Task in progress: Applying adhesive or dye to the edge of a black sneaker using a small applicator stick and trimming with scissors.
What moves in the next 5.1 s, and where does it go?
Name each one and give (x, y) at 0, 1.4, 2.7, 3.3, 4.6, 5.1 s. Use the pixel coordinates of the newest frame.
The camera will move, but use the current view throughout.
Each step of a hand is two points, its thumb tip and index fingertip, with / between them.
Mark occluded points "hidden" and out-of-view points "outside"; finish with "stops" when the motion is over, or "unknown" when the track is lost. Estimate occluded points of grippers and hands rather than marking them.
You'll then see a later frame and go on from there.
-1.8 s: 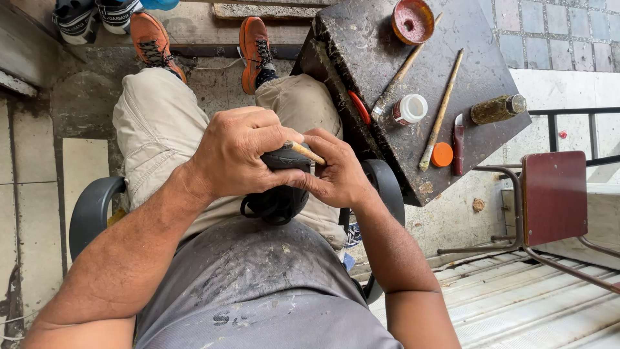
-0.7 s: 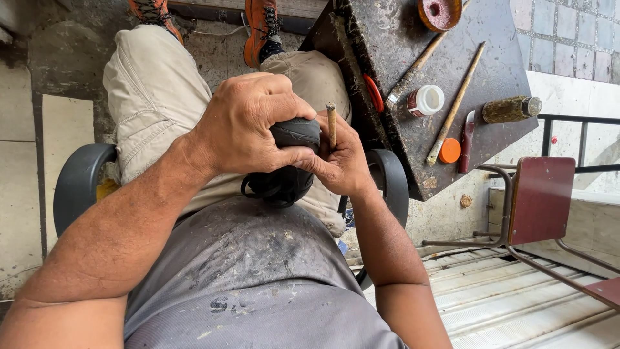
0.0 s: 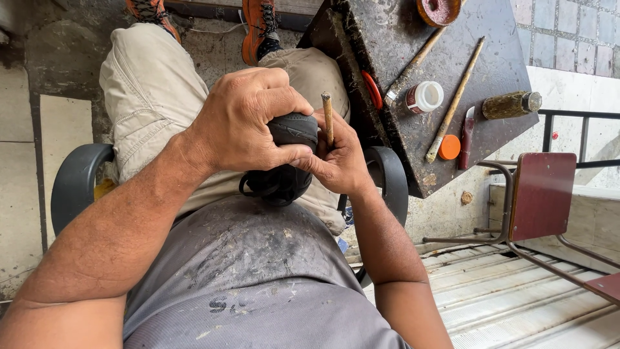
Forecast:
black sneaker: (282, 167) (282, 166) (274, 160) (273, 158) (275, 156) (283, 159)
thin wooden applicator brush: (329, 128) (328, 128) (321, 124) (320, 121) (316, 131) (342, 110)
left hand: (308, 143)/(305, 114) (315, 153)/(297, 114) (297, 140)/(283, 106) (298, 135)/(281, 103) (298, 154)/(286, 108) (299, 157)/(303, 108)
right hand: (295, 157)/(295, 130) (294, 160)/(294, 125) (284, 159)/(290, 122) (283, 156)/(290, 123) (285, 148)/(295, 135) (328, 126)/(302, 109)

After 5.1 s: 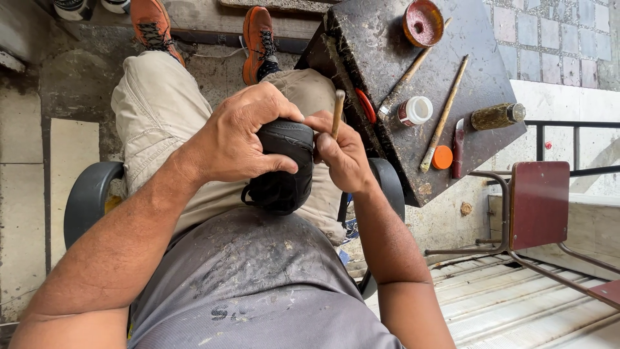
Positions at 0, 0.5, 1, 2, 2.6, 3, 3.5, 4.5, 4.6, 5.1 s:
thin wooden applicator brush: (336, 123) (325, 135) (334, 123) (373, 146) (373, 169) (379, 168) (377, 174) (366, 200) stops
left hand: (298, 167)/(301, 122) (306, 158)/(306, 112) (325, 158)/(318, 114) (333, 151)/(319, 116) (322, 166)/(308, 127) (322, 169)/(311, 131) (321, 166)/(311, 130) (321, 161)/(310, 128) stops
right hand: (324, 138)/(300, 123) (311, 134)/(301, 120) (323, 124)/(323, 132) (319, 146)/(341, 111) (321, 160)/(334, 138) (324, 162)/(335, 148) (322, 160)/(335, 148) (317, 154)/(328, 157) stops

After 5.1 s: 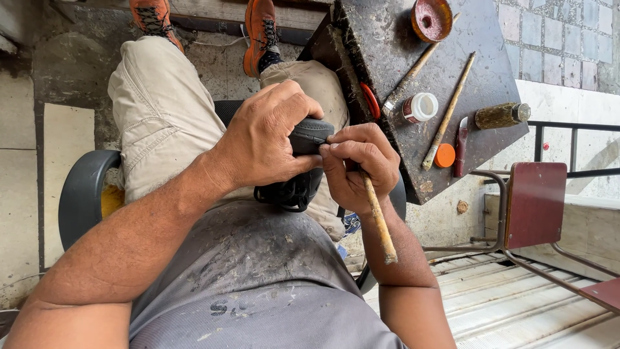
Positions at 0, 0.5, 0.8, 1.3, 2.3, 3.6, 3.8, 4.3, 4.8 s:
thin wooden applicator brush: (373, 197) (381, 182) (376, 178) (362, 184) (358, 176) (355, 168) (355, 167) (360, 167) (360, 166)
right hand: (322, 145)/(332, 152) (322, 143)/(331, 149) (320, 142)/(328, 146) (317, 141)/(322, 139) stops

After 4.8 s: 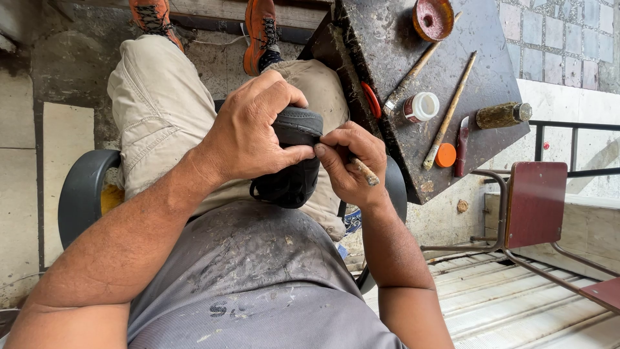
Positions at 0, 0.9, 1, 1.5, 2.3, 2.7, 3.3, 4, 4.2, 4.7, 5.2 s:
thin wooden applicator brush: (360, 166) (360, 163) (361, 162) (361, 160) (369, 159) (387, 154) (380, 123) (375, 180) (351, 189) (380, 165) (357, 184)
left hand: (310, 146)/(302, 108) (310, 148)/(300, 107) (310, 148)/(300, 107) (310, 147)/(301, 105) (312, 147)/(298, 103) (310, 148)/(297, 105) (314, 152)/(305, 109) (325, 145)/(312, 110) (323, 142)/(313, 112) (322, 149)/(309, 108) (326, 145)/(313, 108)
right hand: (317, 143)/(322, 141) (317, 144)/(324, 145) (318, 144)/(325, 145) (318, 143)/(324, 146) (321, 143)/(330, 145) (344, 136)/(346, 139) (339, 120)/(333, 113) (318, 137)/(343, 120) (312, 137)/(328, 130) (359, 126)/(357, 145) (320, 134)/(337, 132)

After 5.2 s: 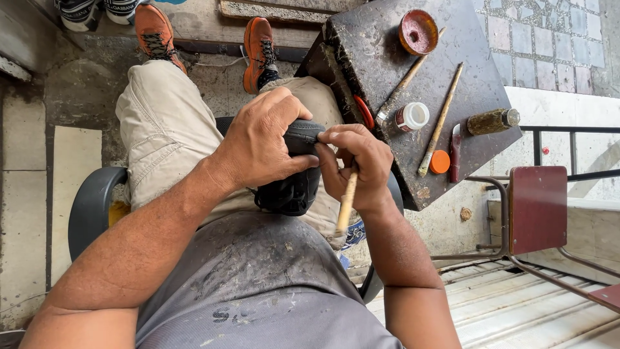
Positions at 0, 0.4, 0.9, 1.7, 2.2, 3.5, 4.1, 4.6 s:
black sneaker: (290, 172) (287, 173) (291, 177) (289, 172) (286, 169) (285, 169) (280, 167) (275, 166)
thin wooden applicator brush: (350, 189) (327, 185) (384, 149) (382, 128) (356, 145) (347, 150) (359, 149) (412, 151)
left hand: (320, 154)/(306, 120) (324, 154)/(306, 125) (322, 161)/(310, 130) (315, 158)/(303, 122) (306, 156)/(294, 118) (304, 155)/(290, 117) (298, 155)/(280, 118) (293, 155)/(274, 116)
right hand: (313, 144)/(328, 140) (319, 141)/(320, 154) (325, 146)/(342, 151) (322, 134)/(331, 135) (320, 139)/(317, 134) (315, 139)/(314, 131) (339, 147)/(319, 151) (387, 140)/(351, 140)

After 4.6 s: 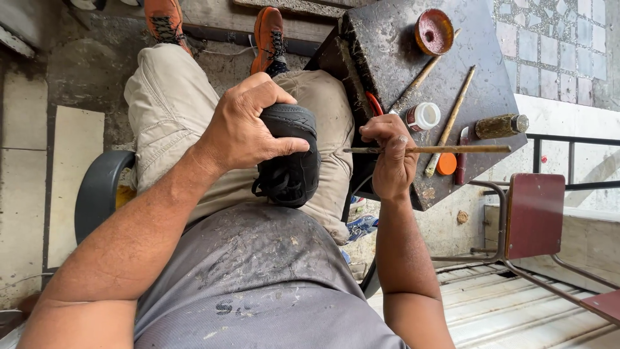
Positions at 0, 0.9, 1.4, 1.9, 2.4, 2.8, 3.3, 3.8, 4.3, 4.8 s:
black sneaker: (288, 157) (298, 159) (299, 158) (305, 139) (300, 180) (303, 185) (271, 134) (257, 133) (255, 160) (249, 166)
thin wooden applicator brush: (426, 149) (385, 127) (370, 127) (404, 100) (411, 130) (422, 131) (492, 155) (436, 115) stops
left hand: (306, 147)/(291, 107) (332, 145)/(314, 112) (340, 139)/(319, 107) (340, 119)/(331, 72) (347, 130)/(340, 87) (355, 140)/(344, 93) (251, 67)/(238, 25) (227, 98)/(200, 83) (213, 150)/(197, 121) (203, 159)/(188, 136)
right hand: (403, 138)/(365, 136) (347, 102)/(341, 90) (325, 107)/(331, 100) (369, 78)/(371, 69) (371, 106)/(381, 90) (369, 93)/(395, 88) (458, 140)/(445, 146) (443, 132)/(466, 123) (380, 113)/(374, 101) (375, 114)/(374, 111)

